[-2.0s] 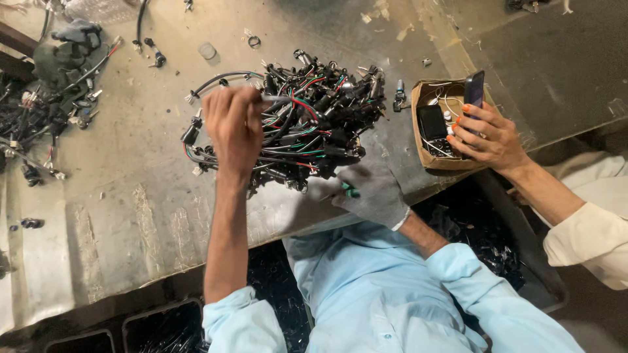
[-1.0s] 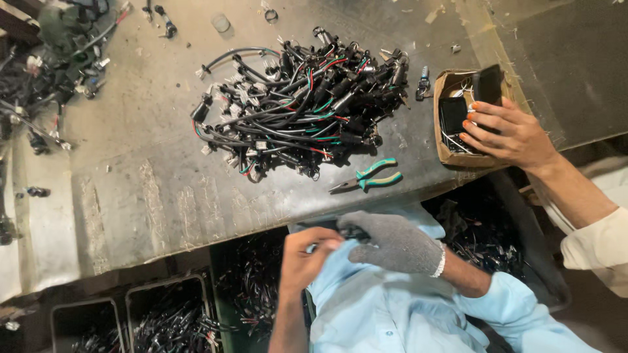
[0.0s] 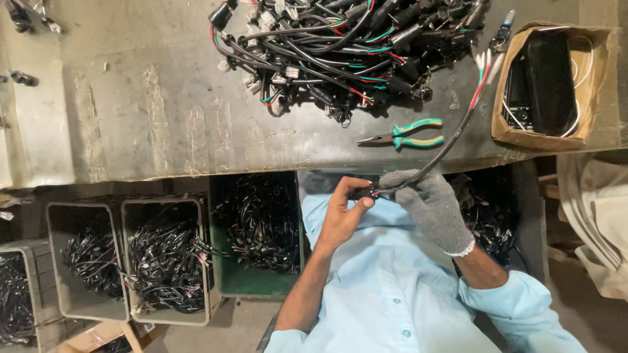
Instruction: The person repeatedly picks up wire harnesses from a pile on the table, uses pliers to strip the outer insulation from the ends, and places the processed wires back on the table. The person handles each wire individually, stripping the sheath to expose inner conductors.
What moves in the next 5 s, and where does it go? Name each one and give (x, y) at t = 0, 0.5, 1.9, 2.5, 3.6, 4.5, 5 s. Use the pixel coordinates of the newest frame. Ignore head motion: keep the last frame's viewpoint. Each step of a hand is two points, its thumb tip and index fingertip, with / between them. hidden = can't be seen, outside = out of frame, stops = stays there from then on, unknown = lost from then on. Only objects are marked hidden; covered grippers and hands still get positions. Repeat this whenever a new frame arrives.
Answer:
teal-handled needle-nose pliers: (402, 136) (402, 136) (402, 136) (413, 188) (395, 198) (393, 205) (390, 204)
black wire harness with white connector: (444, 152) (448, 160) (419, 153) (415, 157) (410, 160) (399, 153) (402, 152)
left hand: (372, 201)/(368, 188) (380, 209)/(375, 192) (386, 201)/(384, 187) (380, 212)/(372, 190) (373, 205)/(375, 193) (368, 199)/(360, 185) (368, 200)/(362, 184)
right hand: (402, 193)/(393, 180) (386, 206)/(389, 192) (389, 194)/(388, 192) (396, 184)/(394, 181) (393, 206)/(390, 194) (383, 215)/(393, 202) (380, 214)/(390, 199)

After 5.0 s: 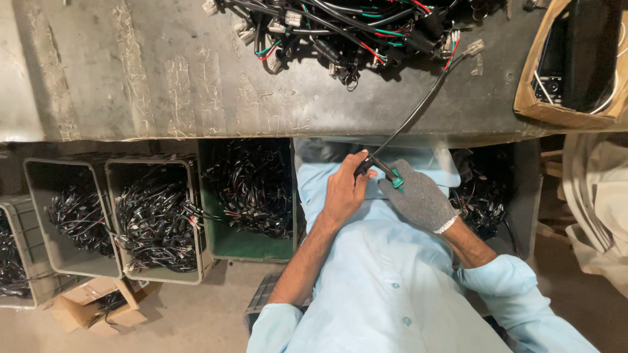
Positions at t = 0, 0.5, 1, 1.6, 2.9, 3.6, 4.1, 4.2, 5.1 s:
teal-handled needle-nose pliers: (391, 176) (388, 174) (395, 170) (394, 160) (419, 99) stops
black wire harness with white connector: hidden hidden hidden hidden (366, 15) (380, 155) (350, 149) (398, 140) (435, 123)
left hand: (369, 170)/(364, 153) (371, 166)/(363, 148) (370, 167)/(375, 156) (379, 160)/(365, 147) outside (341, 126)/(326, 130) (277, 110)/(267, 112) (333, 143)/(318, 117) (379, 163)/(380, 151)
right hand: (381, 186)/(392, 171) (378, 183)/(386, 166) (385, 178)/(386, 163) (383, 171)/(399, 162) (421, 86)/(458, 43) (389, 166)/(385, 154) (388, 162)/(387, 157) (385, 155)/(384, 157) (382, 167)/(388, 156)

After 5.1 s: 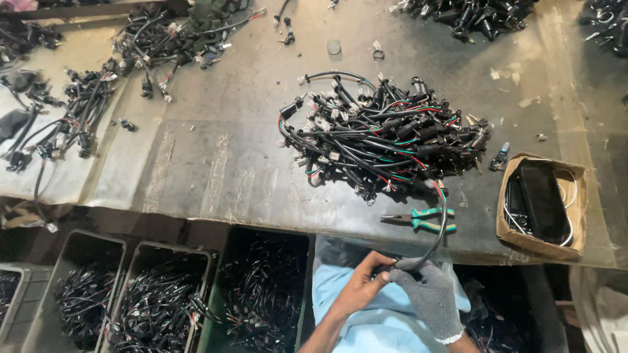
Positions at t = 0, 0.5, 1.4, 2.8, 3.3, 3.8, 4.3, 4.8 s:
teal-handled needle-nose pliers: (418, 220) (418, 220) (406, 285) (400, 285) (395, 281) (397, 283) (400, 281) (402, 243)
black wire harness with white connector: (436, 245) (437, 249) (426, 272) (411, 242) (409, 240) (414, 252) (417, 242) (250, 289)
left hand: (390, 274)/(392, 264) (394, 278)/(398, 270) (391, 296)/(388, 281) (382, 280)/(372, 265) (375, 275)/(367, 259) (376, 280)/(378, 269) (392, 276)/(378, 257) (309, 280)/(286, 275)
right hand: (393, 276)/(398, 267) (400, 273)/(404, 271) (403, 292)/(402, 278) (393, 296)/(402, 286) (386, 291)/(396, 274) (393, 293)/(395, 279) (393, 291)/(398, 280) (397, 252)/(402, 232)

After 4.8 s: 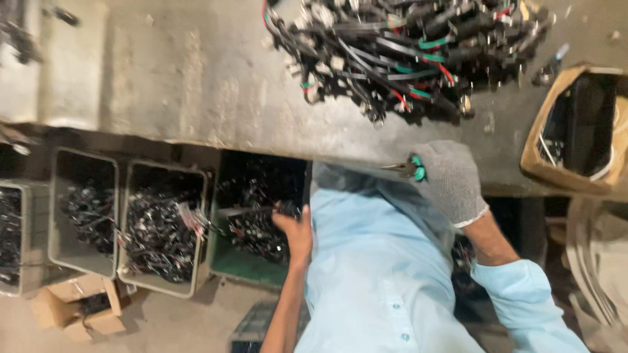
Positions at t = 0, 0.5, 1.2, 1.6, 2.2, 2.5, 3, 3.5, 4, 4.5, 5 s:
teal-handled needle-nose pliers: (412, 169) (419, 147) (427, 147) (427, 147) (427, 147) (427, 147) (427, 147) (427, 147) (427, 147) (441, 172) (459, 160)
black wire harness with white connector: hidden (280, 32) (372, 168) (392, 187) (392, 189) (429, 148) (459, 167) (439, 164) (428, 155) (413, 143) (415, 142)
left hand: (306, 201)/(282, 197) (288, 55)/(285, 27) (363, 169)/(358, 143) (372, 180)/(365, 164) (356, 167)/(348, 164) (387, 202)/(383, 178) (387, 196)/(390, 189) (392, 204)/(394, 195) (388, 186)/(392, 178) (372, 174)/(373, 165) (375, 176)/(373, 163)
right hand: (404, 177)/(413, 156) (402, 156)/(422, 125) (403, 180)/(393, 166) (404, 204)/(402, 192) (404, 202)/(403, 191) (410, 185)/(400, 188) (396, 197)/(399, 187) (397, 206)/(400, 200) (405, 186)/(415, 177) (417, 189)/(435, 145) (435, 168)/(454, 157)

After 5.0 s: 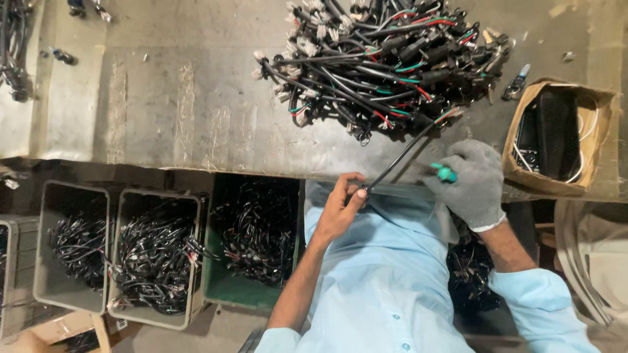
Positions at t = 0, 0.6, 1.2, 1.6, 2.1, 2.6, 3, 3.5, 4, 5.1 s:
teal-handled needle-nose pliers: (443, 173) (409, 207) (389, 228) (393, 224) (391, 227) (383, 220) (391, 220) (382, 215) (405, 164) (416, 160)
black wire harness with white connector: (400, 158) (417, 181) (417, 187) (423, 191) (408, 177) (413, 181) (420, 185) (403, 167) hidden hidden
left hand: (365, 192)/(362, 180) (374, 227)/(368, 209) (377, 228)/(372, 214) (373, 226)/(375, 218) (373, 221)/(365, 206) (374, 217)/(364, 197) (365, 213)/(373, 210) (371, 208)/(359, 197) (295, 207)/(274, 195) (376, 211)/(362, 202)
right hand: (422, 181)/(438, 170) (390, 203)/(384, 207) (382, 229)/(384, 217) (390, 229)/(388, 219) (382, 238)/(390, 229) (378, 229)/(386, 216) (382, 223)/(385, 213) (371, 221)/(377, 207) (391, 171)/(406, 140) (397, 223)/(396, 213)

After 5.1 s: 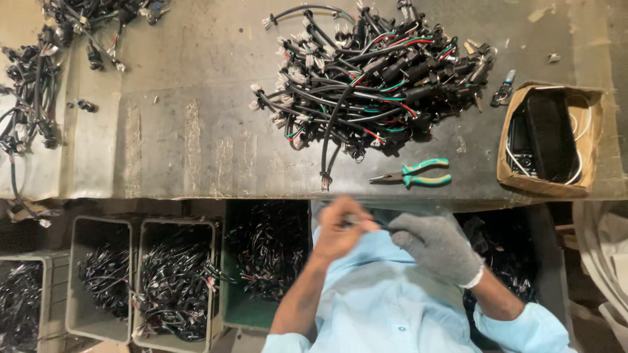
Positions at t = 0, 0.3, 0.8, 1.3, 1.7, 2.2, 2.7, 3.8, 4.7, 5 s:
teal-handled needle-nose pliers: (410, 176) (410, 176) (410, 176) (410, 176) (410, 176) (410, 176) (410, 176) (418, 211) (395, 232) (394, 242)
black wire harness with white connector: (381, 225) (392, 231) (368, 220) (402, 164) (422, 177) (429, 186) (433, 195) (423, 193) (409, 191) (405, 190)
left hand: (375, 226)/(361, 218) (377, 233)/(378, 225) (359, 211)/(360, 205) (382, 209)/(394, 195) (382, 216)/(382, 206) (393, 224)/(393, 213) (397, 235)/(396, 217) (388, 234)/(382, 218) (377, 238)/(372, 225) (380, 239)/(372, 222)
right hand: (396, 237)/(395, 227) (384, 245)/(382, 221) (372, 239)/(374, 222) (389, 203)/(382, 205) (384, 213)/(391, 202) (373, 206)/(375, 198) (383, 202)/(382, 197) (401, 214)/(400, 204) (392, 243)/(396, 232) (388, 255)/(396, 246)

